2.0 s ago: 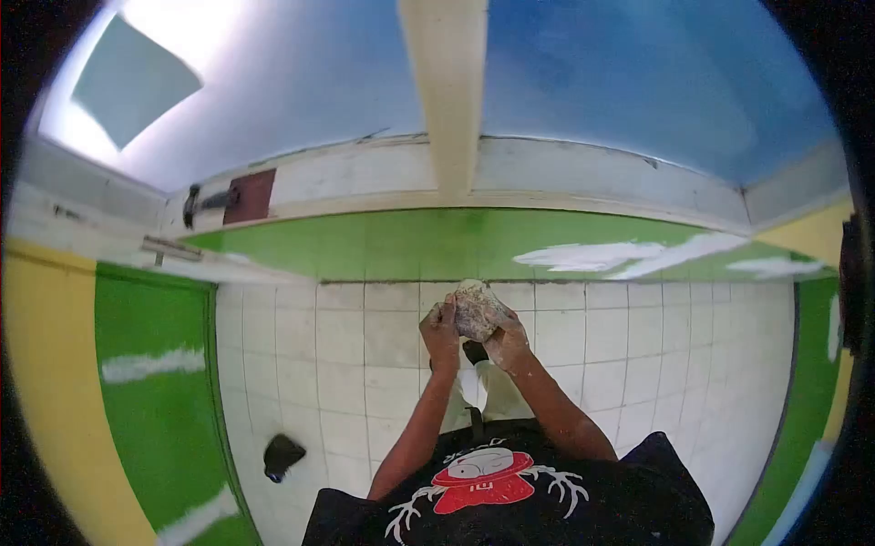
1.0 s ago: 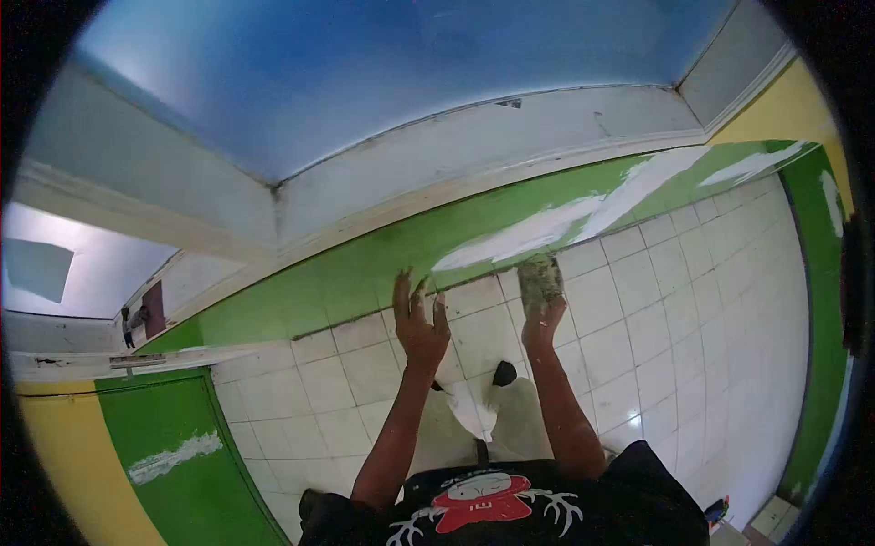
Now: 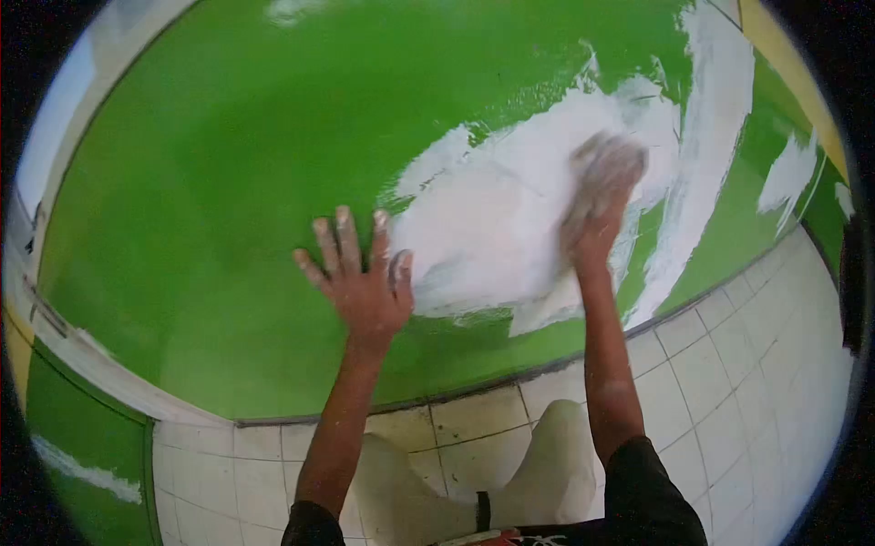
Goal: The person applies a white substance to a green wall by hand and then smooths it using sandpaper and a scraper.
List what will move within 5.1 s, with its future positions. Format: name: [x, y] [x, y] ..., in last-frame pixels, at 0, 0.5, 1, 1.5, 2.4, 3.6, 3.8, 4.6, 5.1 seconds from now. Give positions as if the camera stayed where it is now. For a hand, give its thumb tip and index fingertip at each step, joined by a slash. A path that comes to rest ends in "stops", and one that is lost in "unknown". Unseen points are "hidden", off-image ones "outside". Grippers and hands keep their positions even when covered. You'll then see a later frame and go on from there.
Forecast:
worn, dusty folded sandpaper: [606, 167] [580, 90] [553, 101] [559, 203] [561, 239] [504, 243] [610, 140] [547, 187] [538, 108]
left hand: [403, 251]/[379, 211] [405, 213]/[399, 166] unknown
right hand: [574, 198]/[604, 165] [539, 144]/[548, 93] [512, 158]/[528, 108] [532, 223]/[545, 189] [537, 246]/[551, 209] [511, 238]/[530, 198] [567, 182]/[599, 151] [516, 221]/[525, 172] [502, 188]/[517, 134]

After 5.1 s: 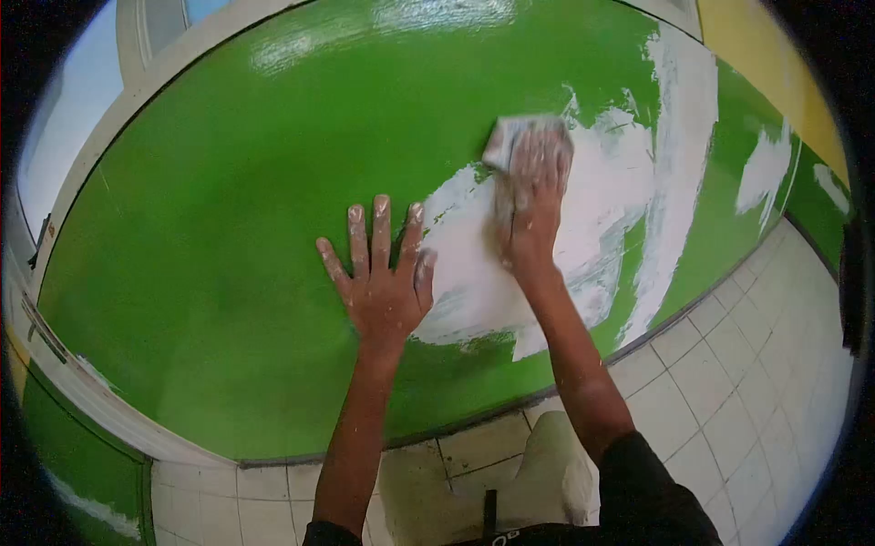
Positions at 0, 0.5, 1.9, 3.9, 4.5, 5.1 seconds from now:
worn, dusty folded sandpaper: [528, 145] [526, 103] [571, 94] [531, 293] [561, 236] [522, 184]
right hand: [501, 217]/[511, 169] [499, 186]/[509, 134] [544, 160]/[556, 117] [541, 286]/[564, 255] [537, 263]/[556, 229] [499, 243]/[510, 198]

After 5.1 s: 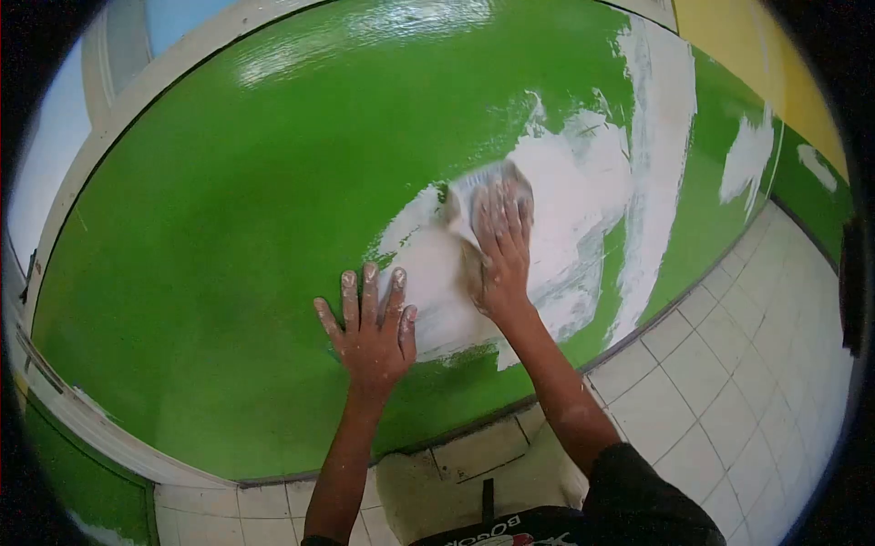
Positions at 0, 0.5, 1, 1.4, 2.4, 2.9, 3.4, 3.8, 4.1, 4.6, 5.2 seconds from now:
worn, dusty folded sandpaper: [491, 197] [487, 207] [480, 196] [521, 236] [541, 259] [487, 291] [452, 332] [420, 283] [450, 208] [457, 204] [419, 345]
right hand: [471, 258]/[479, 212] [476, 264]/[475, 227] [467, 255]/[473, 214] [502, 268]/[508, 238] [520, 284]/[532, 256] [467, 317]/[473, 281] [441, 342]/[443, 308] [406, 321]/[403, 282] [415, 262]/[420, 217] [416, 265]/[428, 217] [416, 368]/[400, 338]

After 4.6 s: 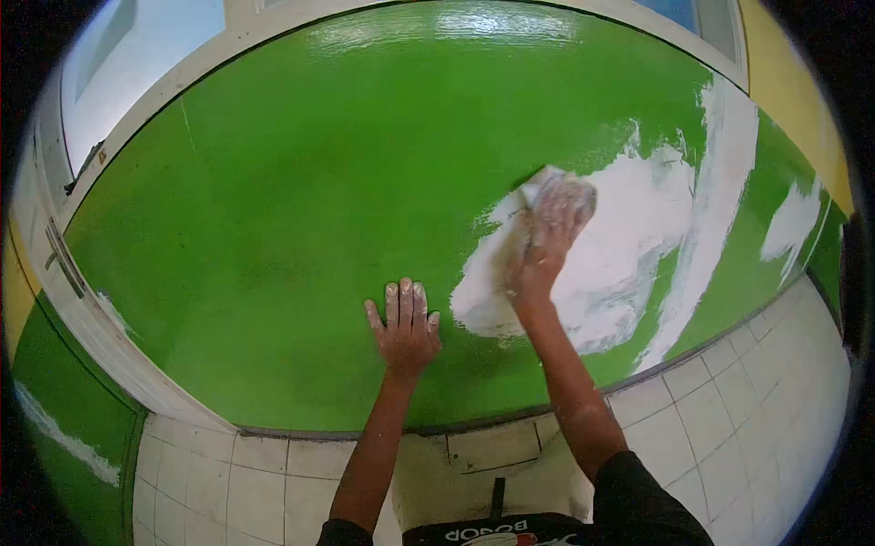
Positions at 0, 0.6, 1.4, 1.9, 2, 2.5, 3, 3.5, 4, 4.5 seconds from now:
worn, dusty folded sandpaper: [558, 198] [481, 323] [456, 295] [473, 320] [495, 350] [502, 341] [500, 327] [511, 313] [536, 279] [552, 249]
left hand: [433, 313]/[411, 283] [450, 338]/[414, 288] unknown
right hand: [510, 242]/[531, 202] [471, 345]/[466, 312] [445, 330]/[442, 295] [453, 346]/[457, 317] [470, 361]/[474, 336] [477, 355]/[484, 328] [476, 344]/[482, 313] [486, 327]/[493, 300] [510, 301]/[519, 274] [527, 281]/[532, 255]

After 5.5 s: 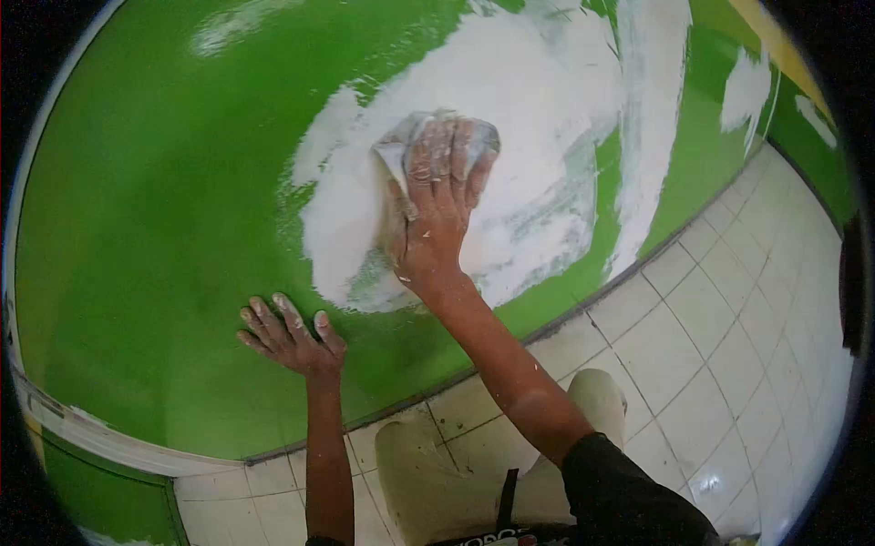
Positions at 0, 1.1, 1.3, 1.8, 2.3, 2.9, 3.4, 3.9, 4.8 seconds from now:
worn, dusty folded sandpaper: [436, 153] [508, 184] [543, 298] [564, 336] [566, 344] [505, 311] [451, 311] [364, 322] [221, 325]
left hand: [316, 313]/[275, 293] [315, 314]/[274, 293] [317, 314]/[275, 293] [504, 218]/[485, 159] [421, 240]/[378, 195] [477, 307]/[477, 293] [441, 332]/[450, 301] [355, 334]/[372, 312] [221, 345]/[196, 312]
right hand: [419, 208]/[426, 162] [477, 222]/[490, 185] [533, 298]/[535, 292] [579, 334]/[571, 323] [584, 339]/[575, 320] [510, 319]/[516, 280] [466, 292]/[468, 263] [392, 303]/[381, 277] [243, 322]/[218, 283]

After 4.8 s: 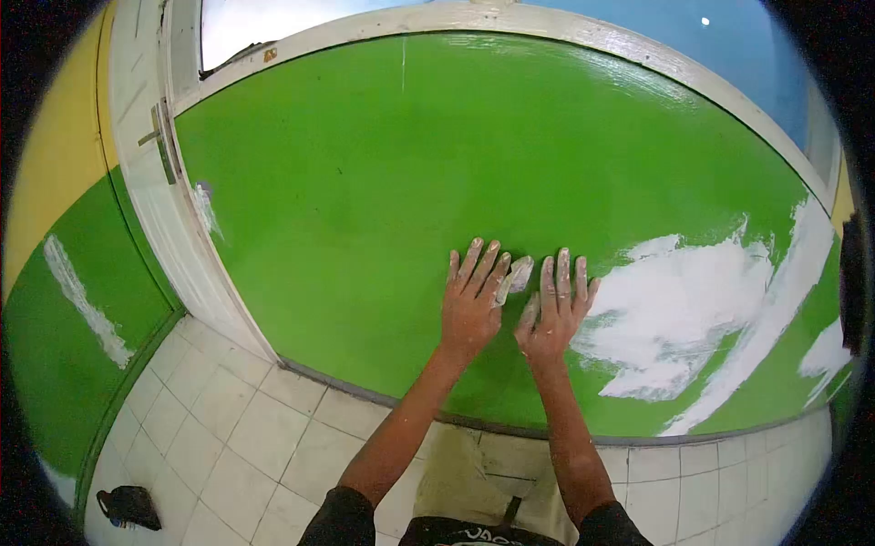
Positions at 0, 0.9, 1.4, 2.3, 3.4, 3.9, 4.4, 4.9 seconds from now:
worn, dusty folded sandpaper: [514, 278] [212, 93] [208, 66] [293, 168] [651, 281] [645, 282] [650, 306] [667, 293]
red-brown sandpaper sheet with blue-printed back: [257, 46] [239, 49] [247, 47] [536, 181] [741, 296] [734, 278] [738, 317] [749, 334]
left hand: [494, 287]/[506, 256] [213, 100]/[210, 95] [208, 78]/[208, 68] [302, 179]/[290, 143] [649, 300]/[669, 267] [643, 305]/[658, 273] [650, 317]/[662, 286] [671, 307]/[678, 277]
right hand: [537, 291]/[548, 258] [258, 54]/[258, 43] [267, 46]/[269, 38] [592, 200]/[595, 188] [757, 300]/[761, 285] [757, 268]/[754, 263] [766, 283]/[774, 262] [771, 292]/[778, 265]

